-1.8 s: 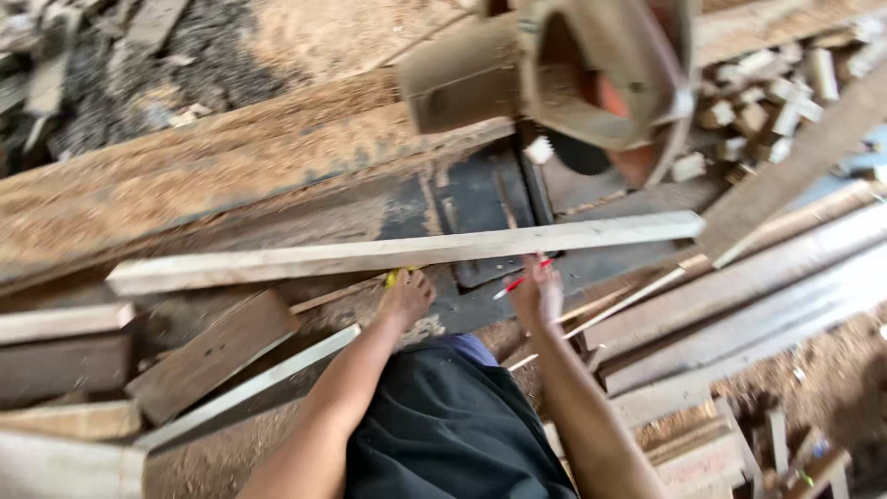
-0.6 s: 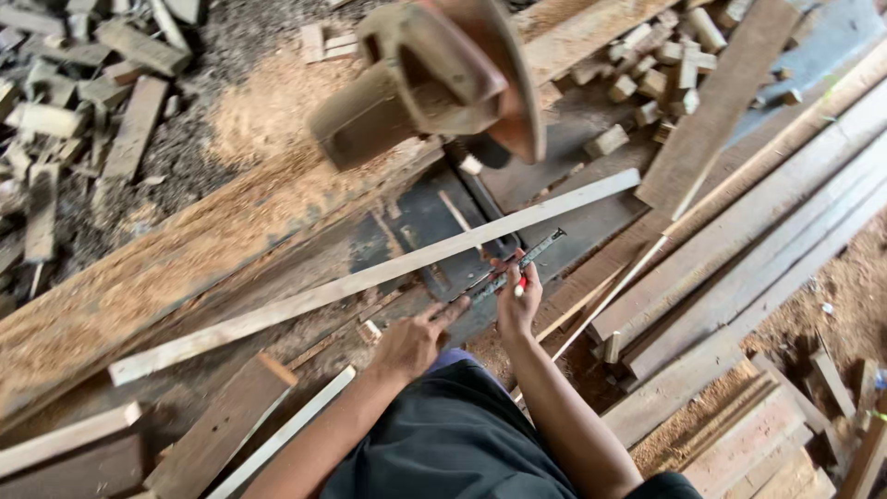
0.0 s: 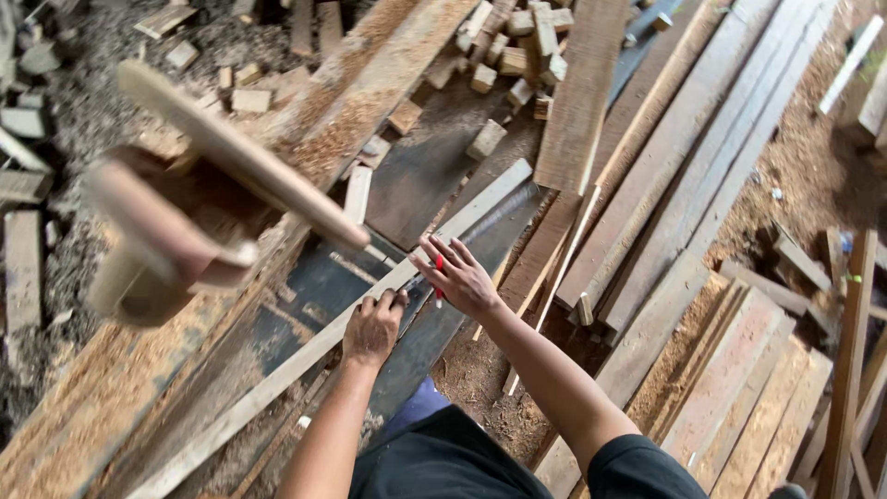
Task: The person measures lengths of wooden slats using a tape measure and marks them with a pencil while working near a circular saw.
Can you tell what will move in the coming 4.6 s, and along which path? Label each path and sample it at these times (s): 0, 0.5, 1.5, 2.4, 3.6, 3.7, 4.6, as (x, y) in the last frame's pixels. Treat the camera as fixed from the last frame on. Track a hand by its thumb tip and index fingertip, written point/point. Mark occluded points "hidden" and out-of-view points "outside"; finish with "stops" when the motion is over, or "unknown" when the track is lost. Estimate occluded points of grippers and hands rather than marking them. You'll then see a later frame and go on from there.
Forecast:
green and yellow tape measure: (388, 308) (385, 277) (387, 279) outside outside outside outside
red pencil with white tip: (439, 276) (466, 245) (466, 249) (366, 361) (244, 451) (249, 452) (275, 439)
left hand: (392, 315)/(399, 294) (393, 285)/(402, 268) (395, 285)/(408, 268) outside/(204, 495) outside outside outside
right hand: (434, 279)/(416, 258) (461, 248)/(449, 221) (467, 253)/(459, 218) (363, 358)/(331, 343) (254, 433)/(215, 465) (255, 432)/(216, 464) (278, 423)/(245, 446)

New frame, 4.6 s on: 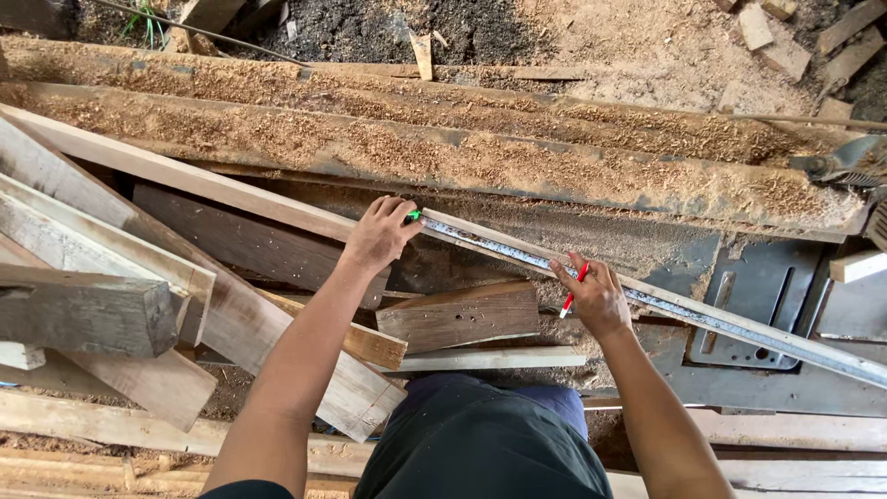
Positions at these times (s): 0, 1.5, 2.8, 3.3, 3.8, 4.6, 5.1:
long pale wooden slat: (660, 297) (660, 297) (660, 297) (660, 297) (660, 297) (684, 290) (559, 310)
green and yellow tape measure: (405, 216) (405, 213) (406, 217) (405, 216) (411, 235) (522, 368) (517, 340)
red pencil with white tip: (574, 290) (451, 232) (457, 229) (456, 227) (484, 241) (655, 308) (638, 361)
left hand: (405, 229)/(420, 223) (417, 244)/(422, 220) (420, 242)/(423, 222) (418, 239)/(421, 222) (427, 252)/(430, 240) (535, 398)/(555, 372) (607, 376)/(527, 354)
right hand: (581, 282)/(551, 264) (427, 222)/(438, 220) (429, 219)/(441, 222) (430, 217)/(442, 220) (462, 221)/(465, 212) (625, 315)/(646, 284) (623, 373)/(625, 352)

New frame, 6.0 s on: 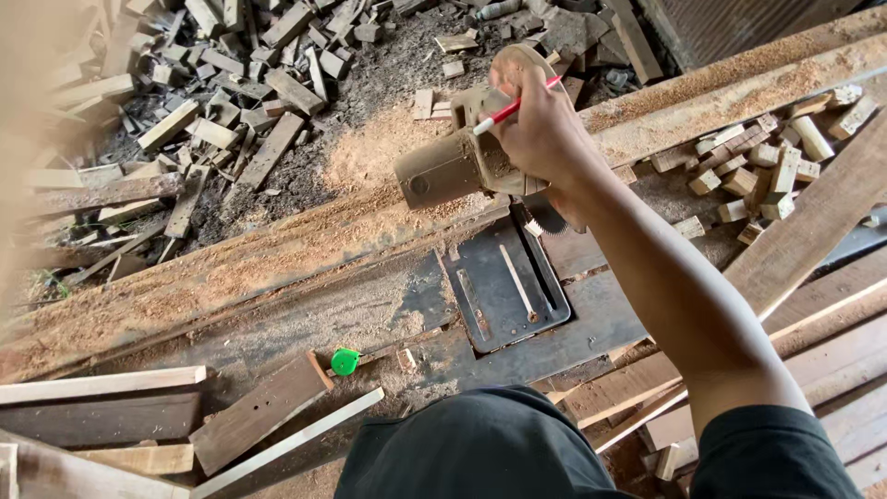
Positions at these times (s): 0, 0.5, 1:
long pale wooden slat: (22, 180) (272, 359) (282, 307)
left hand: (139, 357)/(91, 311) (319, 360)/(302, 331) (363, 283)/(360, 265)
right hand: (487, 119)/(524, 90) (488, 107)/(514, 106) (494, 110)/(519, 117)

